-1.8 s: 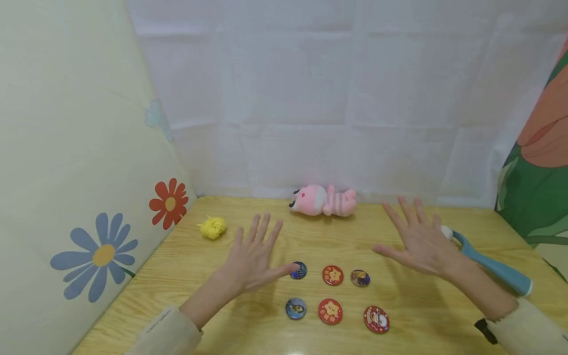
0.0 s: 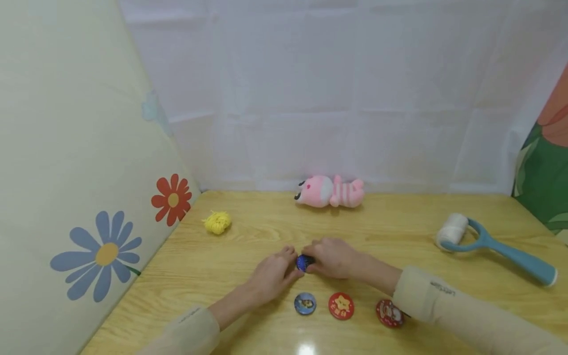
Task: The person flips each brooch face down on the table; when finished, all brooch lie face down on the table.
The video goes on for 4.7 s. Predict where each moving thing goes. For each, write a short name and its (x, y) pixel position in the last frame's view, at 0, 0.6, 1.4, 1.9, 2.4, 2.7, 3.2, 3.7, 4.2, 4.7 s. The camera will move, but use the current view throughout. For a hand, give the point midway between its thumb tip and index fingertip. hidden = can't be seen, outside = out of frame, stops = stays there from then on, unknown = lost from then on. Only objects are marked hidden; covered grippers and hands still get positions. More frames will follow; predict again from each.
left hand: (283, 262) (284, 265) (285, 264) (295, 260) (314, 261) (314, 264) (315, 269) (316, 270) (317, 269) (344, 274)
right hand: (287, 262) (287, 261) (287, 258) (310, 249) (326, 263) (323, 266) (320, 259) (319, 256) (322, 254) (357, 264)

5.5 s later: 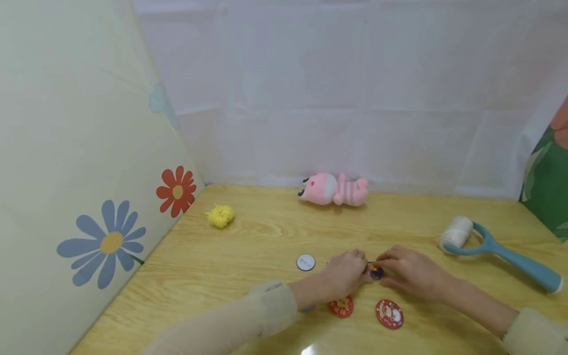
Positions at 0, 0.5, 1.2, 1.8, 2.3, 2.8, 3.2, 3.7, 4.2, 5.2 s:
light blue cartoon brooch: (306, 307) (306, 307) (306, 307) (306, 307) (306, 307) (303, 295) (302, 296) (304, 297) hidden hidden
left hand: (349, 275) (349, 274) (351, 271) (292, 287) (288, 292) (288, 292) (288, 294) (288, 293) (319, 298) (315, 298)
right hand: (357, 271) (357, 264) (361, 263) (340, 263) (294, 295) (287, 294) (288, 289) (293, 286) (329, 289) (317, 300)

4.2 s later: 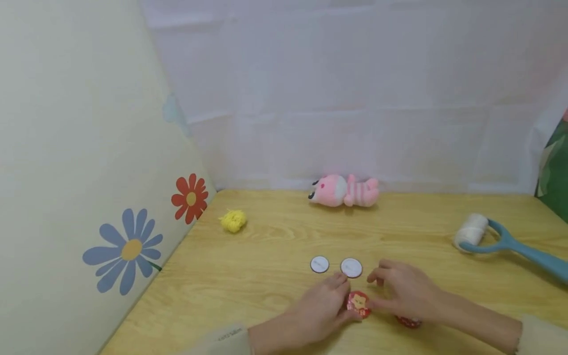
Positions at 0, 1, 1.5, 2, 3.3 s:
red brooch with white cartoon figure: (409, 318) hidden hidden hidden (402, 308)
left hand: (335, 299) (331, 299) (331, 298) (332, 296) (364, 307)
right hand: (345, 290) (332, 301) (335, 285) (335, 285) (378, 308)

